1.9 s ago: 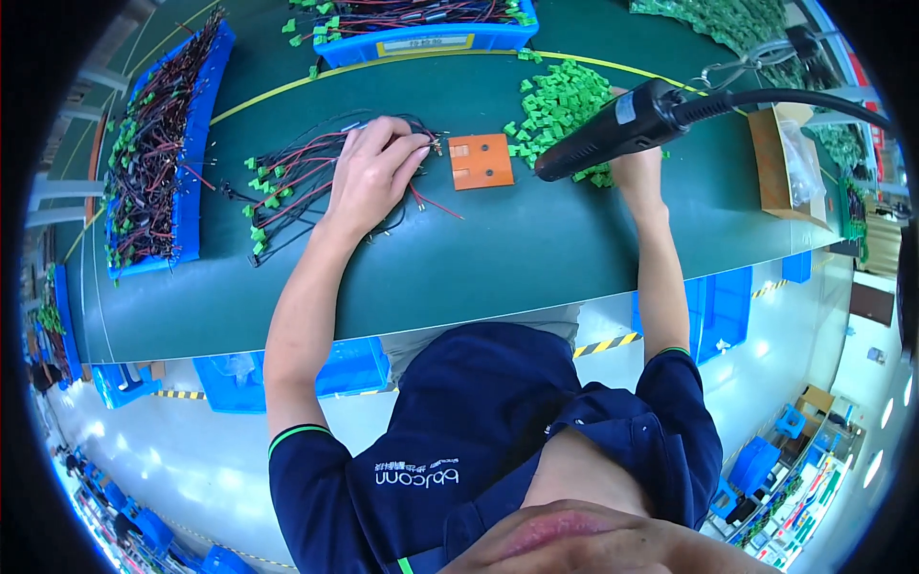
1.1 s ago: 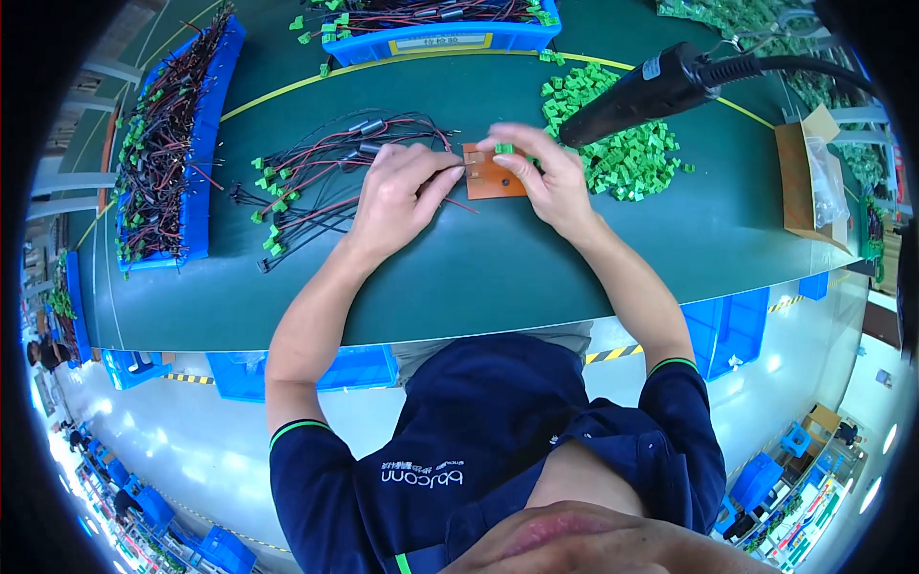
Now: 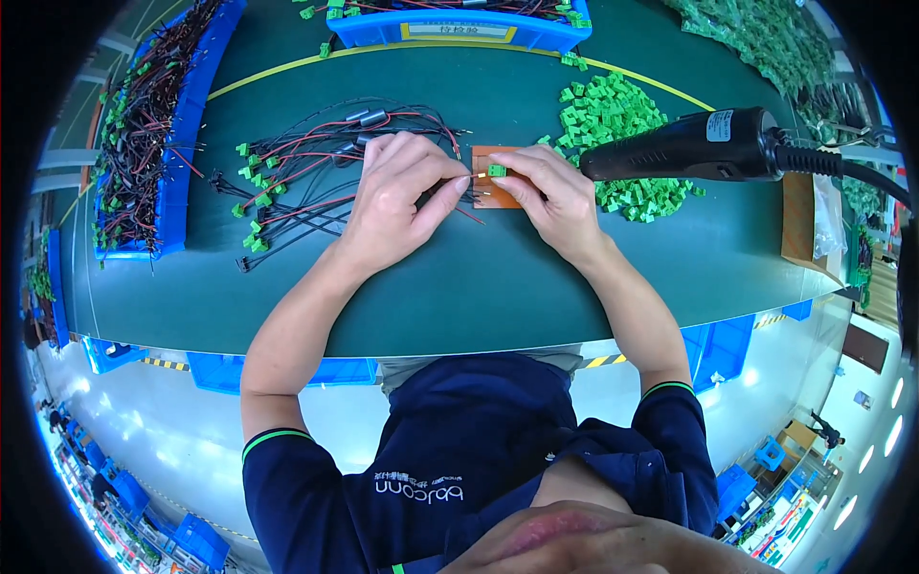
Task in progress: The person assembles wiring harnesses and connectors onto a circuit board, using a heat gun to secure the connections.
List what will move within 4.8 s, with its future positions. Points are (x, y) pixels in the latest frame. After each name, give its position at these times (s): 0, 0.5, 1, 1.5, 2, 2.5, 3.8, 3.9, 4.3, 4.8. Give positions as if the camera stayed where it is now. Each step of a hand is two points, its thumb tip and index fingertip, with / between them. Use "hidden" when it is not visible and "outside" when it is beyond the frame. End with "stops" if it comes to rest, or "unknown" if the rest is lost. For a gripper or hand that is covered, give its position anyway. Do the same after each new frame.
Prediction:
black electric screwdriver: (684, 149) (684, 149) (684, 149) (684, 149) (684, 149) (684, 149) (584, 132) (580, 129) (570, 131) (594, 128)
green terminal connector: (497, 171) (491, 181) (490, 183) (489, 186) (479, 188) stops
left hand: (460, 184)/(459, 178) (459, 190)/(460, 183) (460, 189)/(460, 178) (465, 189)/(461, 183) (459, 194)/(464, 182) (463, 186)/(478, 170) (464, 184)/(458, 183) stops

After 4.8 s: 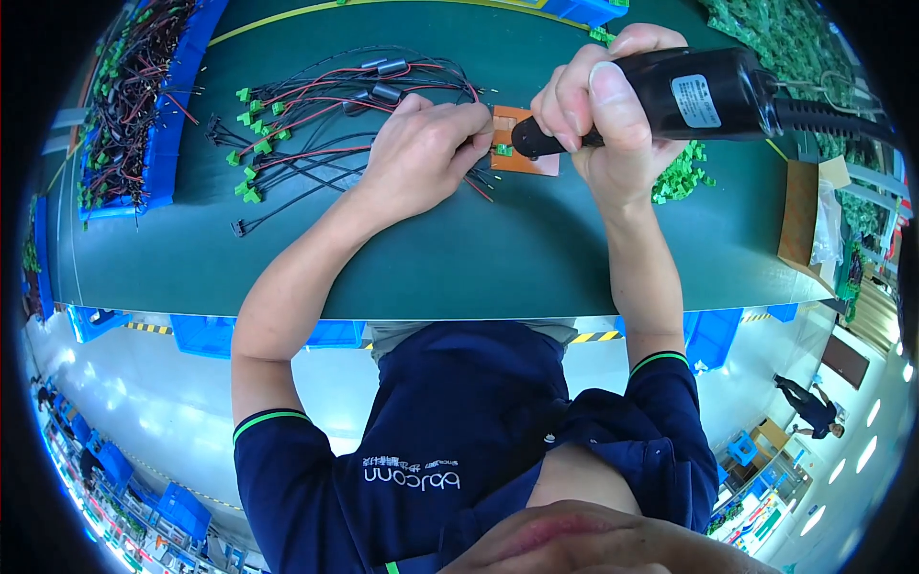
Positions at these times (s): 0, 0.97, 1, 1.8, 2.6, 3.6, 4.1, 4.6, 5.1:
black electric screwdriver: (646, 103) (684, 103) (679, 93) (690, 164) stops
green terminal connector: (504, 149) (510, 149) (500, 146) (485, 192) (482, 205) stops
green terminal connector: hidden hidden hidden (646, 112) (543, 189) (534, 147) (524, 152) (510, 156) (512, 154)
red and black wire harness: (365, 149) (370, 150) (363, 154) (360, 171) stops
left hand: (479, 145)/(474, 143) (474, 145)/(473, 144) (472, 144)/(470, 141) (463, 197)/(469, 178) (470, 169)/(469, 158) (479, 153)/(478, 143) stops
right hand: (597, 79)/(622, 35) (700, 126)/(740, 75) (686, 100)/(729, 54) (622, 112)/(632, 101) (526, 181)/(530, 167) (523, 148)/(525, 129) (515, 159)/(518, 139) (504, 166)/(508, 149) (679, 227)/(741, 220)

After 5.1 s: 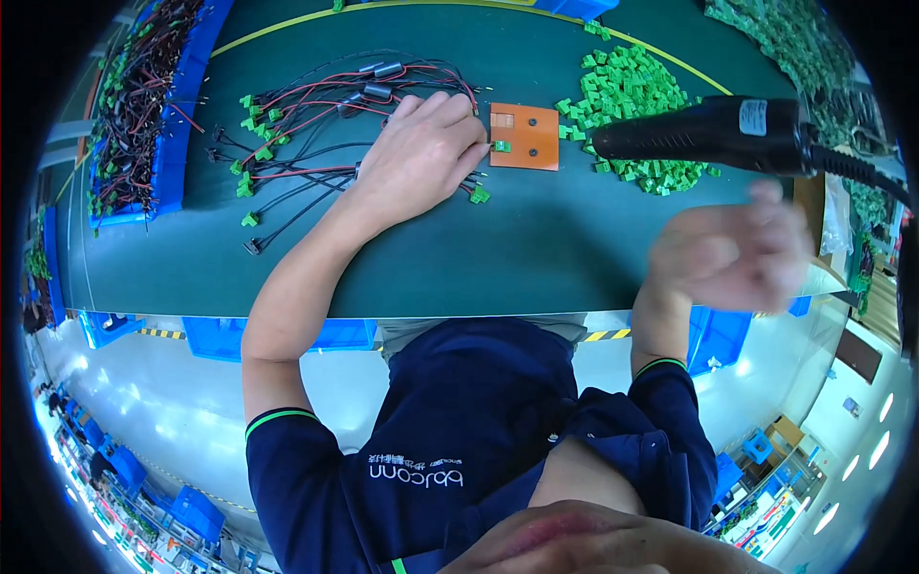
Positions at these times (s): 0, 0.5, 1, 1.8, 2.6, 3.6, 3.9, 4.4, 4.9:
black electric screwdriver: (704, 136) (638, 104) (621, 92) (621, 86) (571, 61) (691, 121) stops
green terminal connector: (501, 146) (498, 146) (496, 144) (499, 147) hidden (511, 189) stops
green terminal connector: hidden hidden hidden hidden hidden (707, 141) (506, 167) (502, 130) (530, 118)
red and black wire harness: (362, 145) (362, 148) (363, 147) (363, 150) (362, 154) (334, 150) hidden hidden hidden
red and black wire harness: hidden hidden hidden hidden hidden (336, 107) (349, 109) (354, 104) (371, 86)
left hand: (479, 149)/(470, 143) (480, 146)/(470, 142) (482, 143)/(472, 140) (479, 147)/(469, 143) (471, 150)/(464, 142) (418, 154)/(423, 143) (450, 142)/(452, 132) (456, 148)/(453, 138) (476, 140)/(478, 128)
right hand: (670, 206)/(734, 194) (573, 82)/(607, 22) (550, 64)/(581, 37) (545, 76)/(598, 36) (489, 71)/(520, 55) (691, 147)/(696, 131) (504, 187)/(500, 159) (504, 142)/(504, 119) (530, 125)/(525, 108)

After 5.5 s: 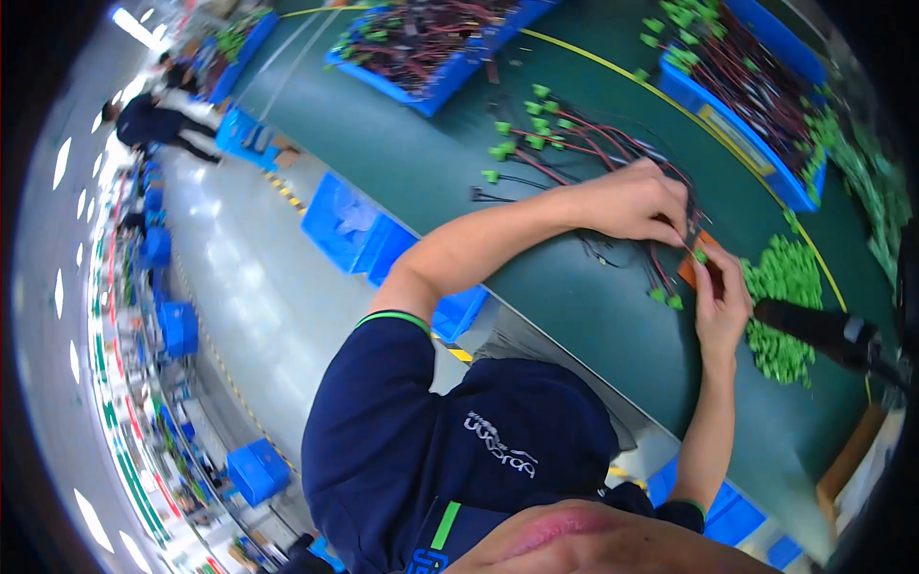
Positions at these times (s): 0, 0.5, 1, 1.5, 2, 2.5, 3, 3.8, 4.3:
black electric screwdriver: (821, 331) (821, 331) (821, 331) (821, 331) (821, 331) (821, 331) (821, 331) (772, 252) (771, 264)
green terminal connector: (699, 255) (674, 248) (674, 246) (676, 245) (674, 245) (668, 246) (658, 249) (670, 249) hidden
red and black wire harness: (615, 162) (595, 160) (591, 159) (591, 158) (591, 159) (586, 160) (580, 159) (594, 157) hidden
left hand: (667, 245)/(669, 237) (650, 233)/(651, 228) (649, 233)/(650, 227) (652, 228)/(656, 221) (650, 229)/(653, 222) (645, 235)/(650, 229) (641, 241)/(643, 234) (654, 240)/(652, 231) unknown
right hand: (693, 257)/(699, 242) (674, 258)/(685, 246) (673, 257)/(683, 244) (672, 256)/(686, 245) (671, 257)/(684, 245) (668, 258)/(679, 246) (656, 261)/(664, 248) (743, 221)/(762, 211) (746, 234)/(769, 221)

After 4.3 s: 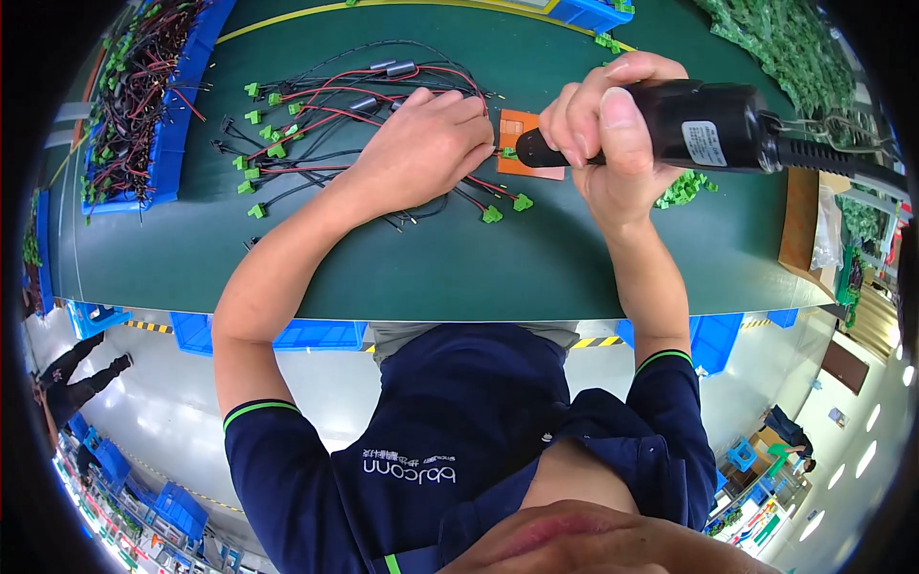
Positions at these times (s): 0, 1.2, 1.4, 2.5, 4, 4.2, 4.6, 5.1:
black electric screwdriver: (649, 129) (640, 108) (632, 104) (600, 68) (714, 145) stops
green terminal connector: hidden (510, 155) (511, 155) (500, 165) (508, 221) stops
green terminal connector: hidden hidden hidden hidden hidden hidden (625, 186) (530, 139)
red and black wire harness: hidden (360, 109) (360, 109) (352, 114) (395, 122) (395, 122) (395, 122) hidden
red and black wire harness: hidden hidden hidden hidden (397, 69) (400, 62) (380, 86) (359, 107)
right hand: (592, 98)/(618, 68) (595, 84)/(602, 52) (589, 84)/(598, 56) (622, 148)/(633, 47) (624, 122)/(630, 109) (675, 115)/(683, 98) (599, 199)/(616, 189) (526, 148)/(528, 126)

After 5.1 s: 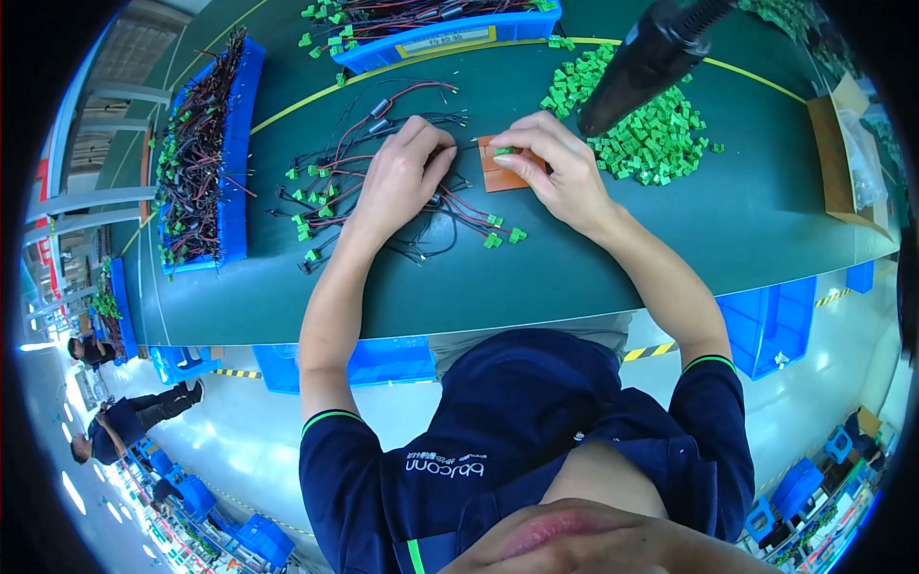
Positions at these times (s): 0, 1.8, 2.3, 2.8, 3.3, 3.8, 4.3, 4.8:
black electric screwdriver: (643, 67) (643, 67) (643, 67) (643, 67) (643, 67) (584, 88) (540, 93) (532, 91)
green terminal connector: (503, 151) (496, 154) (493, 158) (486, 170) stops
red and black wire harness: (366, 161) (371, 179) (370, 180) (369, 182) (381, 182) stops
left hand: (449, 152)/(445, 142) (461, 167)/(459, 157) (462, 166)/(459, 160) (468, 173)/(462, 168) (477, 172)/(469, 171) stops
right hand: (505, 159)/(495, 140) (502, 162)/(496, 144) (502, 164)/(492, 149) (495, 176)/(488, 158) (501, 188)/(494, 169) (538, 98)/(551, 26) (472, 97)/(485, 65) (463, 96)/(466, 72)

